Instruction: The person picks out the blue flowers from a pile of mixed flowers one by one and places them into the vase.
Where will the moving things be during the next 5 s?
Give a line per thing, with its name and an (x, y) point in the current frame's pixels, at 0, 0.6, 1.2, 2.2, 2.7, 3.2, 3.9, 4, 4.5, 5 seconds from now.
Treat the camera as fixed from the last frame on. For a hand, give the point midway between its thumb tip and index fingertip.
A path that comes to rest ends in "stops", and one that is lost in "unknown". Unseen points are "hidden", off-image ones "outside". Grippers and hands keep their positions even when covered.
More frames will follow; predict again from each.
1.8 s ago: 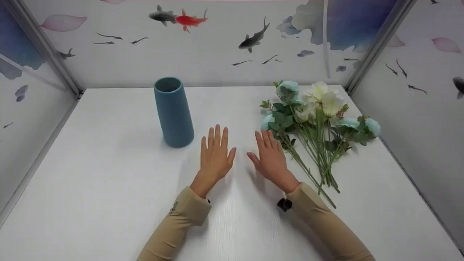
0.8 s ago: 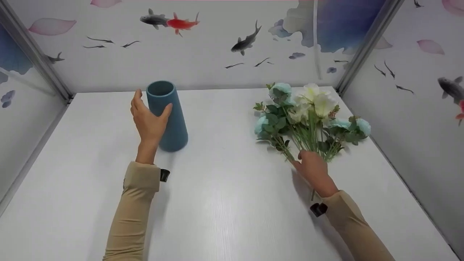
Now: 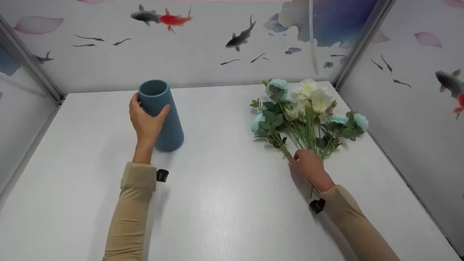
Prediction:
teal ceramic vase: (164, 118) (163, 118) (164, 120) (166, 125) (167, 127) (168, 130) (175, 138) (176, 139) (180, 143) (186, 148)
blue artificial flower stem: (270, 130) (269, 128) (267, 129) (257, 127) (255, 121) (253, 113) (249, 106) (249, 106) (252, 101) (257, 98)
right hand: (295, 161) (297, 158) (294, 159) (278, 156) (274, 151) (269, 147) (264, 144) (264, 143) (263, 140) (263, 138)

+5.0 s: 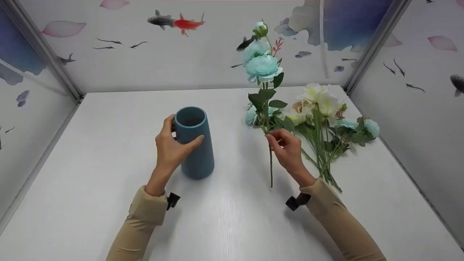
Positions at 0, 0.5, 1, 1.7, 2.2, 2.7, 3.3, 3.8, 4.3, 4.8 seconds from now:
teal ceramic vase: (195, 145) (202, 148) stops
blue artificial flower stem: (265, 98) (265, 96) (264, 94) (262, 92) (264, 91) (264, 93) (260, 94) (260, 94) (255, 90) (245, 78)
left hand: (196, 127) (204, 132) (206, 134) (243, 147) (255, 153) (255, 153) (253, 154) (254, 154) (252, 153) (245, 145)
right hand: (270, 138) (269, 137) (267, 136) (263, 135) (259, 136) (258, 137) (255, 138) (255, 138) (257, 136) (280, 142)

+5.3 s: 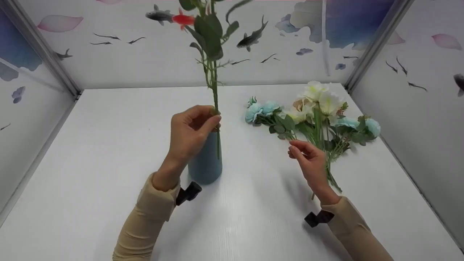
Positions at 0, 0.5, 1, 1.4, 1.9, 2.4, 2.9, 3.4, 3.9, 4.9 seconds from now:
blue artificial flower stem: (211, 40) (185, 13) (179, 13) (187, 29) (189, 43) (188, 53) (185, 64) (192, 79) (196, 86) (198, 110)
left hand: (224, 117) (205, 89) (200, 88) (201, 100) (202, 111) (203, 113) (207, 120) (207, 129) stops
right hand: (294, 146) (310, 155) (312, 156) (309, 157) (308, 157) (308, 157) (309, 158) (328, 156) (323, 157) (302, 146)

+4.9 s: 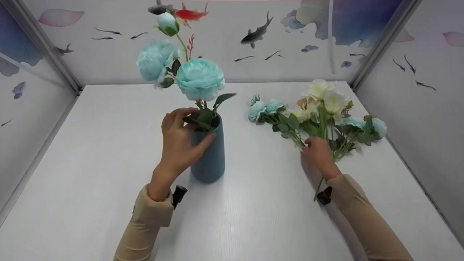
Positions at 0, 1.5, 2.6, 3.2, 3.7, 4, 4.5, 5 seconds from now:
blue artificial flower stem: (202, 109) (189, 106) stops
blue artificial flower stem: (287, 124) (287, 122) (300, 91) (292, 88) (290, 90) (286, 92) (283, 97) (277, 104)
left hand: (212, 130) (224, 139) (232, 144) (242, 150) (248, 154) (252, 158) (260, 158) (266, 155)
right hand: (306, 145) (305, 143) (310, 121) (300, 122) (293, 126) (287, 129) (280, 134) (272, 139)

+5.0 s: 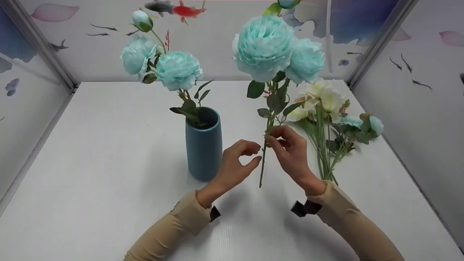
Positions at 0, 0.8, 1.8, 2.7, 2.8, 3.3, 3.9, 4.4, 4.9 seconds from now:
blue artificial flower stem: (276, 102) (270, 105) (271, 110) (236, 28) (222, 16) (196, 7) (176, 8) (179, 10) (200, 24)
left hand: (264, 153) (265, 154) (259, 145) (240, 99) (233, 94) (216, 78) (202, 72) (201, 79) (210, 91)
right hand: (270, 137) (266, 141) (293, 142) (351, 152) (350, 154) (342, 159) (341, 160) (340, 160) (338, 163)

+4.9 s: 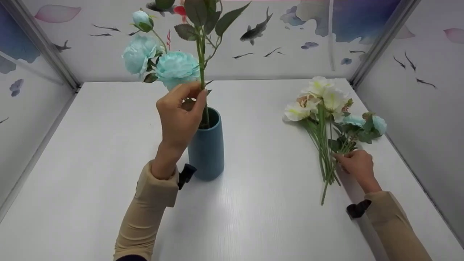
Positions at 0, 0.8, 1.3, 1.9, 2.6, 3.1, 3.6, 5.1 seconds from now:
blue artificial flower stem: (200, 23) (206, 37) (201, 47) (205, 60) (200, 73) (215, 69) (211, 79) (247, 79)
left hand: (210, 90) (212, 102) (213, 106) (215, 111) (215, 116) (217, 114) (219, 115) (222, 117)

